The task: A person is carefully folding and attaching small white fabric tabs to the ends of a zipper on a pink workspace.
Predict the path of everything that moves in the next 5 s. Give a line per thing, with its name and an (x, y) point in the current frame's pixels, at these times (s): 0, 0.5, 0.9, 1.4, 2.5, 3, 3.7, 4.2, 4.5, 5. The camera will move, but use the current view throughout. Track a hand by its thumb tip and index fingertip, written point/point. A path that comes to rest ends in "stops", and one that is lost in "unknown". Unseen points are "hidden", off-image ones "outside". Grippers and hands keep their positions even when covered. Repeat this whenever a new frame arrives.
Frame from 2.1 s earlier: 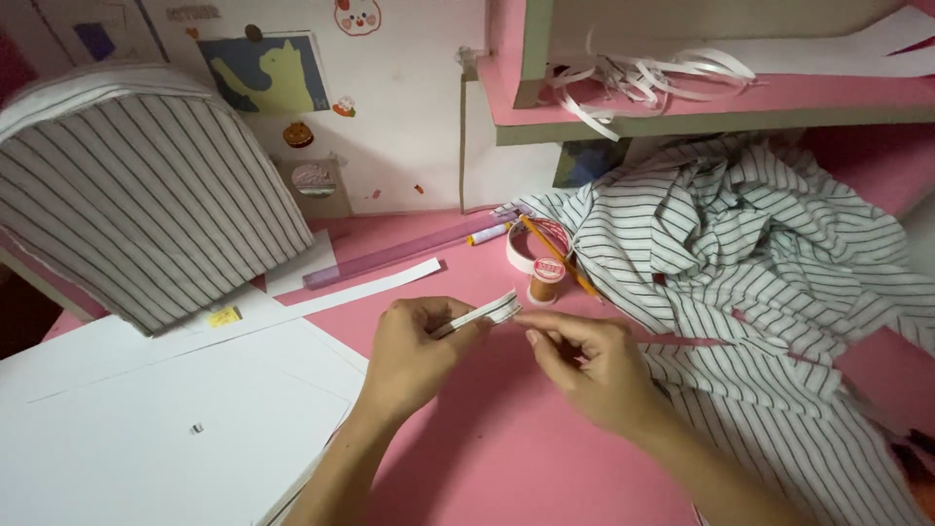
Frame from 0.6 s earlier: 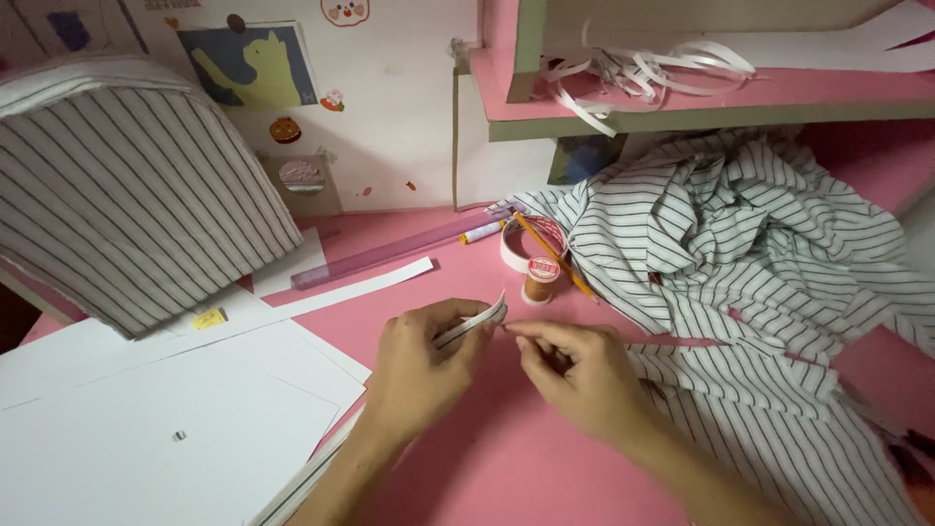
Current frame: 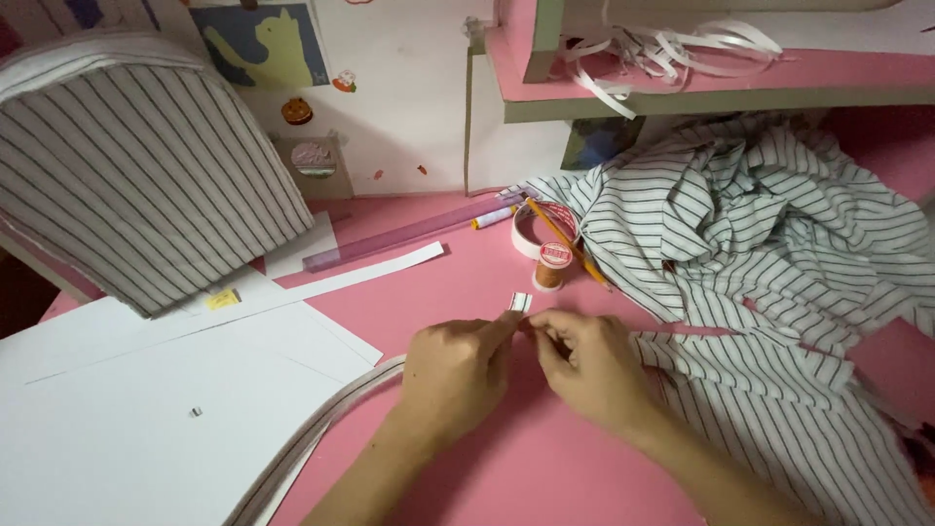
narrow striped fabric strip: (389, 368) (379, 355) (523, 310) (520, 304) (526, 301) (522, 299) (484, 328) (489, 291) (488, 303) (486, 308)
left hand: (496, 335)/(519, 320) (506, 321)/(539, 317) (532, 326)/(521, 302) (534, 309)/(533, 310) (521, 302)/(528, 302) (521, 299)/(531, 303) (489, 267)/(526, 329) (500, 287)/(504, 322) (505, 298)/(472, 334) (506, 299)/(500, 337)
right hand: (538, 336)/(523, 329) (545, 310)/(531, 302) (544, 317)/(534, 303) (536, 312)/(532, 298) (534, 306)/(528, 289) (534, 305)/(532, 287) (542, 295)/(537, 291) (554, 289)/(553, 286) (544, 296)/(539, 302) (551, 295)/(549, 297)

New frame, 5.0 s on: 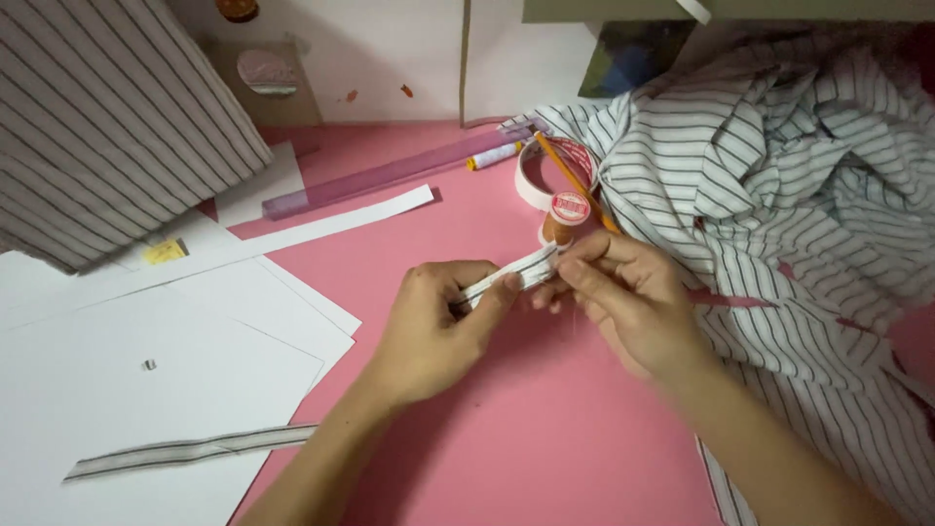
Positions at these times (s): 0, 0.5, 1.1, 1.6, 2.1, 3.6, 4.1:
narrow striped fabric strip: (485, 286) (481, 287) (481, 290) (523, 278) (510, 275) (535, 279) (482, 238)
sewing needle with thread: (554, 263) (552, 266) (553, 276) hidden hidden hidden (583, 235)
left hand: (512, 277)/(501, 323) (509, 276)/(490, 324) (508, 280)/(503, 325) (507, 301)/(500, 310) (487, 327)/(496, 309) (542, 296)/(523, 317) (439, 247)/(466, 227)
right hand: (567, 270)/(564, 273) (562, 268)/(555, 272) (564, 276)/(557, 278) (557, 287)/(543, 278) (538, 286)/(525, 279) (543, 296)/(532, 282) (586, 247)/(570, 264)

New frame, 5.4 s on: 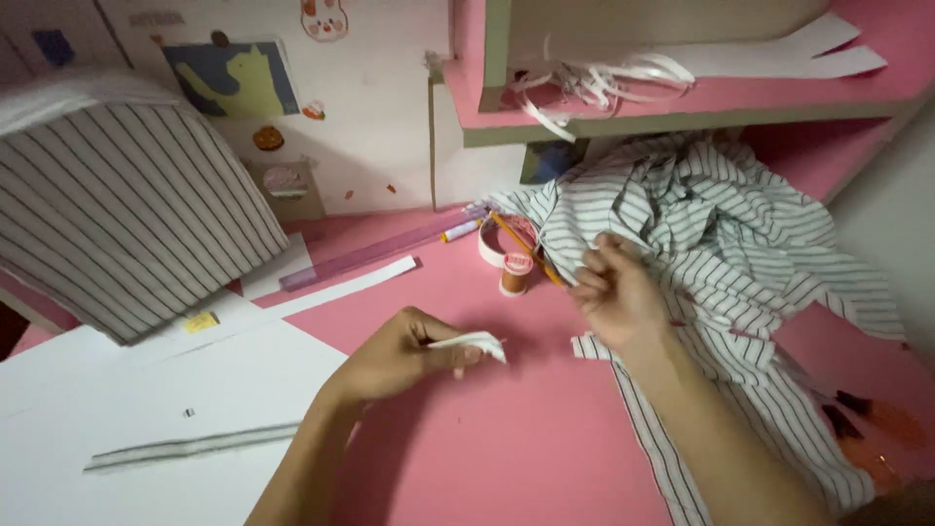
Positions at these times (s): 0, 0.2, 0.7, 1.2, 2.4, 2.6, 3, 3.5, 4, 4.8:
narrow striped fabric strip: (459, 340) (438, 338) (467, 329) (476, 328) (445, 331) (438, 328) (423, 319) (433, 313) (476, 339) (457, 327)
sewing needle with thread: (596, 240) (630, 224) hidden hidden (633, 236) (644, 232) (674, 233) (701, 237) (586, 245) (488, 328)
left hand: (477, 356)/(474, 375) (465, 354)/(450, 382) (490, 341)/(477, 373) (499, 341)/(491, 367) (472, 345)/(472, 359) (468, 341)/(465, 359) (449, 328)/(432, 359) (444, 330)/(429, 360) (486, 348)/(467, 383) (464, 335)/(453, 361)
right hand: (599, 240)/(604, 247) (640, 223)/(638, 228) (523, 319)/(498, 304) (524, 337)/(504, 320) (638, 236)/(630, 234) (649, 237)/(643, 234) (682, 239)/(676, 232) (707, 248)/(711, 238) (590, 251)/(578, 248) (504, 332)/(495, 333)

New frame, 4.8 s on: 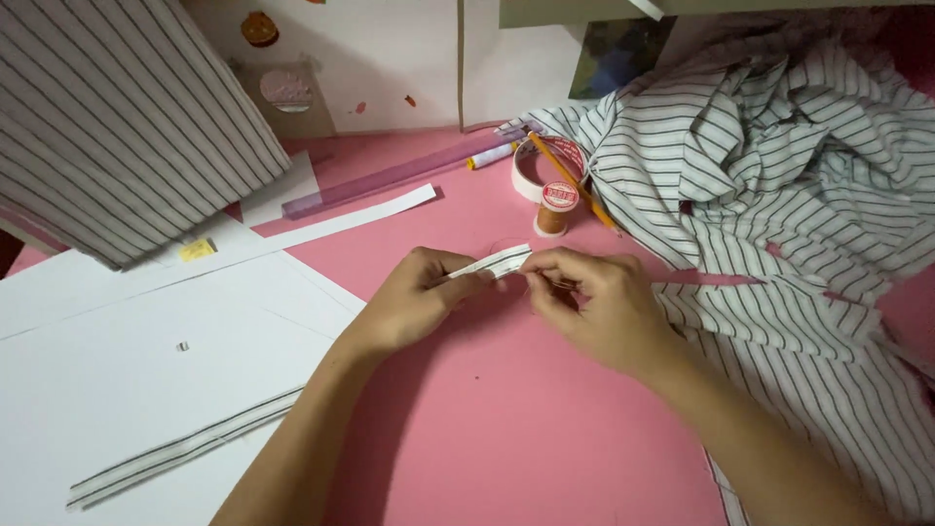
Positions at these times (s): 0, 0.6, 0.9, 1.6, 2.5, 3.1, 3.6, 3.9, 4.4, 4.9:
narrow striped fabric strip: (479, 267) (474, 266) (476, 268) (487, 278) (477, 264) (486, 264) (534, 247) (528, 251) (491, 257) (486, 266)
left hand: (488, 278)/(472, 309) (494, 272)/(472, 307) (495, 273)/(472, 309) (481, 292)/(485, 300) (481, 271)/(491, 271) (489, 270)/(505, 253) (512, 285)/(534, 258) (491, 267)/(523, 262) (502, 267)/(517, 243) (482, 260)/(509, 262)
right hand: (538, 276)/(527, 277) (538, 276)/(525, 276) (538, 278)/(522, 274) (526, 276)/(512, 268) (527, 272)/(516, 266) (529, 270)/(516, 268) (546, 263)/(530, 264) (532, 264)/(521, 262) (558, 240)/(555, 235) (590, 234)/(592, 240)

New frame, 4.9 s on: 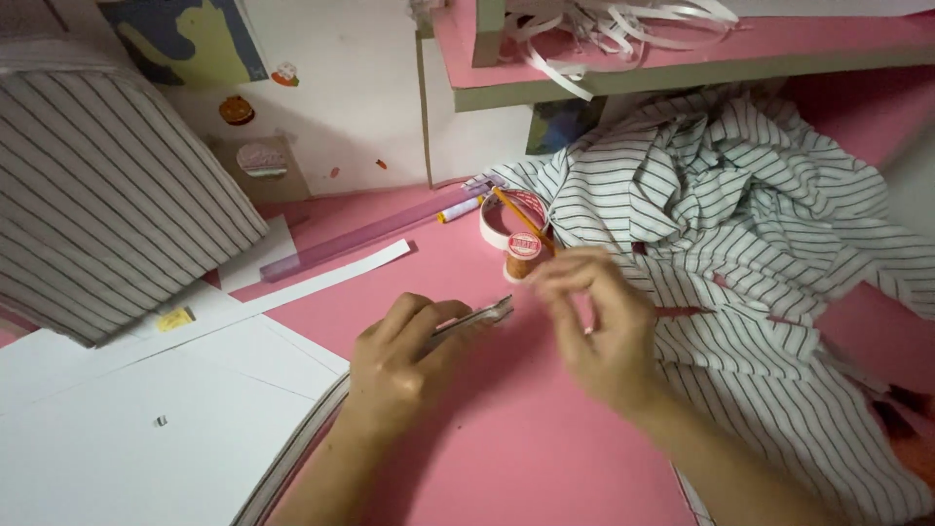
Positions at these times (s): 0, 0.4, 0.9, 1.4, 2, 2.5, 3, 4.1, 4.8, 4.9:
narrow striped fabric strip: (456, 324) (452, 327) (454, 328) (336, 396) (467, 322) (465, 319) (464, 319) (466, 318) (432, 379) (433, 378)
sewing needle with thread: hidden (491, 305) (491, 305) (494, 311) (510, 297) hidden hidden hidden (500, 309) (501, 308)
left hand: (451, 319)/(476, 319) (450, 315)/(479, 317) (460, 314)/(478, 320) (481, 331)/(483, 317) (480, 322)/(485, 315) (501, 331)/(502, 321) (503, 331)/(503, 319) (502, 320)/(503, 329) (485, 314)/(489, 343) (485, 322)/(492, 332)
right hand: (546, 288)/(548, 294) (524, 306)/(529, 318) (520, 313)/(517, 318) (518, 308)/(512, 307) (507, 293)/(509, 302) (512, 294)/(512, 301) (514, 299)/(508, 302) (521, 298)/(510, 301) (500, 313)/(497, 320) (505, 312)/(502, 318)

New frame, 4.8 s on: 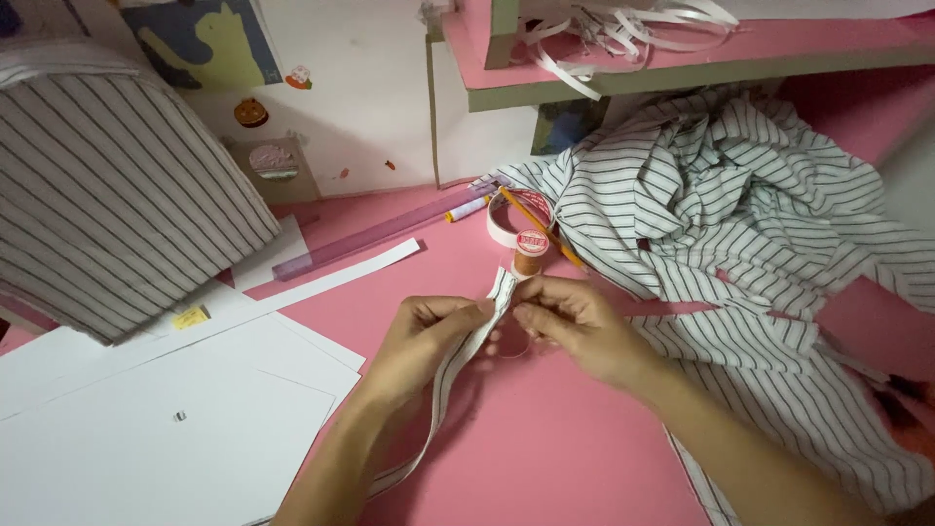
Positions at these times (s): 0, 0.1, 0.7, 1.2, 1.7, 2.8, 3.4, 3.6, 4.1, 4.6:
narrow striped fabric strip: (450, 371) (450, 371) (449, 283) (530, 373) (498, 388) (405, 390) (480, 322) stops
sewing needle with thread: (513, 304) (513, 304) (555, 250) (540, 264) (560, 244) (592, 242) (523, 312) (526, 312) stops
left hand: (500, 308)/(504, 336) (499, 316)/(506, 326) (466, 289)/(474, 304) (570, 392)/(572, 397) (526, 371)/(528, 396) (535, 344)/(559, 318) (493, 325)/(516, 334) (508, 319)/(515, 337) (511, 318)/(524, 327) (503, 320)/(524, 317)
right hand: (513, 308)/(510, 315) (517, 308)/(515, 313) (572, 255)/(562, 254) (540, 273)/(535, 277) (563, 254)/(556, 266) (598, 247)/(589, 251) (528, 318)/(522, 312) (531, 313)/(531, 318) (538, 314)/(539, 319) (536, 317)/(541, 324)

